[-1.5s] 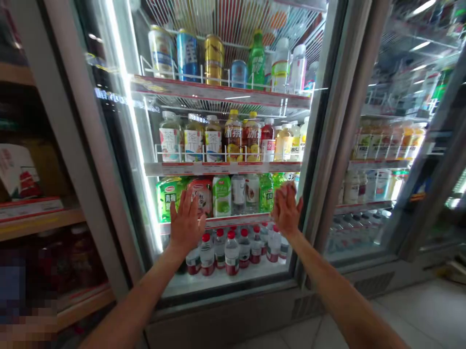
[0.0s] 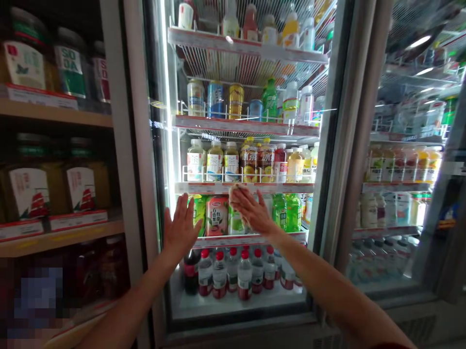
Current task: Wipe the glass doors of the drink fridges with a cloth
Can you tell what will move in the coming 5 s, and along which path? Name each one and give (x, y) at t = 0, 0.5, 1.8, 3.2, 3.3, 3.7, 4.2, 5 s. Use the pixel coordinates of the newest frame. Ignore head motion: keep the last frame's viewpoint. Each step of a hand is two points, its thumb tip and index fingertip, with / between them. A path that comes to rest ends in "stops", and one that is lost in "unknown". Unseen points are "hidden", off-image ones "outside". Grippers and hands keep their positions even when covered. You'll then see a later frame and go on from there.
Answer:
small beige cloth: (237, 197) (261, 178) (230, 147) (264, 235) (263, 227) (243, 230) (238, 216) (170, 246)
left hand: (201, 217)/(194, 197) (192, 215)/(184, 196) (167, 201)/(157, 182) (237, 248)/(239, 229) (229, 250)/(230, 230) (208, 256)/(209, 237) (193, 258)/(194, 238) (154, 261)/(151, 239)
right hand: (248, 203)/(239, 193) (257, 190)/(252, 177) (219, 173)/(212, 158) (269, 238)/(260, 227) (264, 235)/(254, 224) (247, 243)/(235, 235) (235, 239)/(225, 227) (176, 248)/(161, 241)

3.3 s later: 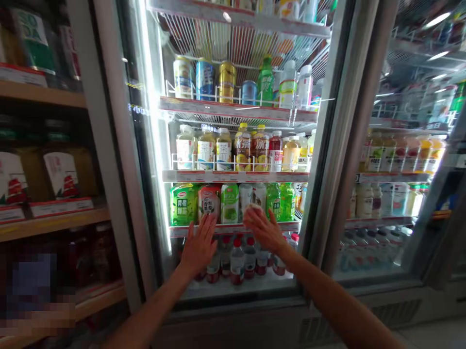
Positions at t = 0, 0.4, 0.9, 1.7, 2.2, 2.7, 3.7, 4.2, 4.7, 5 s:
small beige cloth: (252, 215) (232, 218) (226, 204) (154, 233) (197, 195) (243, 207) (310, 192) (276, 221) (228, 235) (198, 246)
left hand: (216, 237)/(217, 218) (194, 243)/(196, 224) (180, 244)/(181, 225) (139, 248)/(134, 226) (155, 237)/(149, 216) (200, 226)/(198, 206) (241, 232)/(244, 213) (234, 247)/(236, 229) (197, 257)/(199, 238) (174, 260)/(175, 238)
right hand: (253, 223)/(243, 212) (235, 231)/(223, 223) (222, 227)/(212, 215) (162, 235)/(145, 228) (197, 222)/(185, 212) (240, 218)/(233, 207) (298, 208)/(301, 195) (273, 229)/(272, 215) (229, 242)/(218, 232) (204, 248)/(190, 240)

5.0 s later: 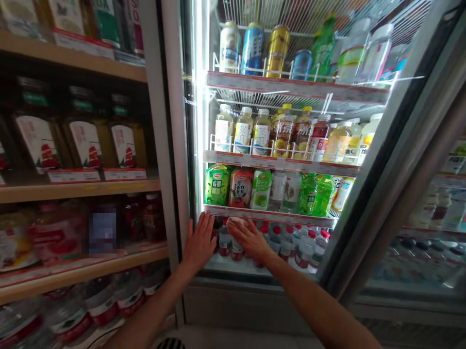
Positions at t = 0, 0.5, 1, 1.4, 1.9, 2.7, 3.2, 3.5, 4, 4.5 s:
small beige cloth: (234, 225) (206, 194) (202, 224) (241, 224) (294, 194) (349, 205) (330, 231) (329, 193) (315, 177) (357, 147)
left hand: (213, 233)/(214, 215) (185, 229)/(182, 210) (186, 222)/(182, 202) (209, 228)/(211, 210) (250, 231)/(253, 211) (291, 230)/(298, 212) (286, 235)/(294, 217) (276, 220)/(281, 202) (251, 190)/(251, 168) (244, 178)/(243, 156)
right hand: (240, 228)/(228, 219) (207, 219)/(196, 208) (207, 229)/(194, 221) (244, 226)/(233, 217) (282, 216)/(280, 202) (333, 217)/(344, 204) (326, 227)/(338, 214) (313, 205)/(322, 189) (315, 183)/(322, 163) (320, 161)/(339, 139)

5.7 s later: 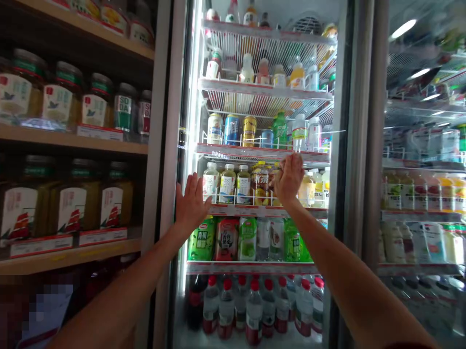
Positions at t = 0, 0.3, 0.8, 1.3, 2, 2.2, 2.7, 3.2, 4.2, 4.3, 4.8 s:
small beige cloth: (288, 168) (259, 161) (206, 154) (250, 169) (283, 185) (324, 183) (268, 217) (311, 219) (275, 259) (297, 247) (219, 254)
left hand: (210, 195)/(203, 178) (197, 192)/(190, 174) (169, 184)/(162, 166) (203, 183)/(198, 167) (223, 191)/(212, 172) (225, 203)/(217, 183) (224, 221)/(218, 201) (219, 245)/(218, 225) (227, 276)/(227, 253) (221, 277)/(221, 254) (186, 284)/(187, 258)
right hand: (273, 176)/(277, 157) (249, 173)/(245, 156) (200, 173)/(192, 159) (258, 175)/(249, 161) (291, 192)/(287, 177) (302, 192)/(305, 176) (281, 220)/(277, 206) (290, 230)/(291, 214) (277, 267)/(271, 250) (281, 258)/(281, 241) (226, 261)/(215, 251)

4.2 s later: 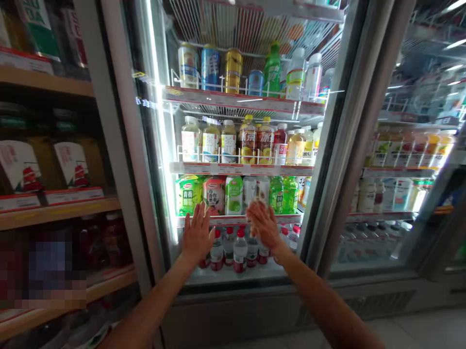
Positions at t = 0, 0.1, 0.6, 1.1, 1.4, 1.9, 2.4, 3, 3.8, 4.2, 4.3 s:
small beige cloth: (256, 211) (277, 200) (201, 208) (178, 222) (203, 227) (264, 210) (302, 233) (280, 195) (194, 220) (162, 229) (162, 207)
left hand: (210, 226)/(209, 208) (205, 227)/(203, 209) (171, 233)/(169, 213) (154, 247)/(152, 225) (172, 249)/(173, 227) (216, 248)/(219, 228) (236, 245)/(240, 226) (218, 229)/(217, 210) (167, 232)/(162, 213) (144, 240)/(137, 221) (141, 241)/(132, 221)
right hand: (258, 218)/(252, 204) (262, 210)/(263, 196) (208, 214)/(196, 205) (182, 234)/(168, 226) (206, 234)/(194, 225) (256, 225)/(256, 210) (298, 225)/(308, 214) (268, 211)/(270, 196) (200, 222)/(185, 212) (166, 232)/(151, 225) (163, 229)/(149, 219)

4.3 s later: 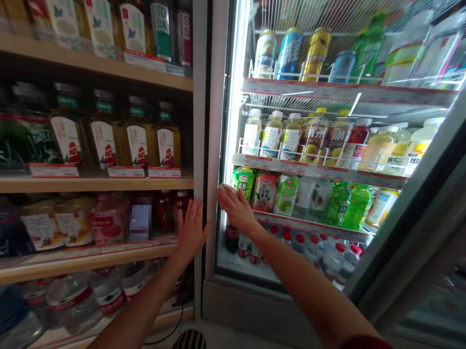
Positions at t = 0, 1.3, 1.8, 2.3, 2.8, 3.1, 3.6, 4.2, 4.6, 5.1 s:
small beige cloth: (226, 195) (299, 171) (355, 180) (365, 186) (442, 133) (357, 136) (331, 134) (311, 128) (318, 133) (265, 95)
left hand: (208, 222)/(204, 203) (254, 188)/(253, 167) (281, 193)/(281, 174) (296, 186)/(300, 165) (282, 158)/(283, 136) (276, 155)/(279, 131) (328, 151)/(326, 127) (297, 141)/(302, 122) (291, 133)/(306, 112) (282, 127)/(291, 103)
right hand: (225, 215)/(216, 204) (294, 184)/(286, 171) (338, 196)/(335, 181) (366, 192)/(366, 173) (391, 145)/(410, 115) (351, 150)/(347, 130) (322, 158)/(345, 127) (349, 163)/(364, 138) (347, 162)/(356, 142) unknown

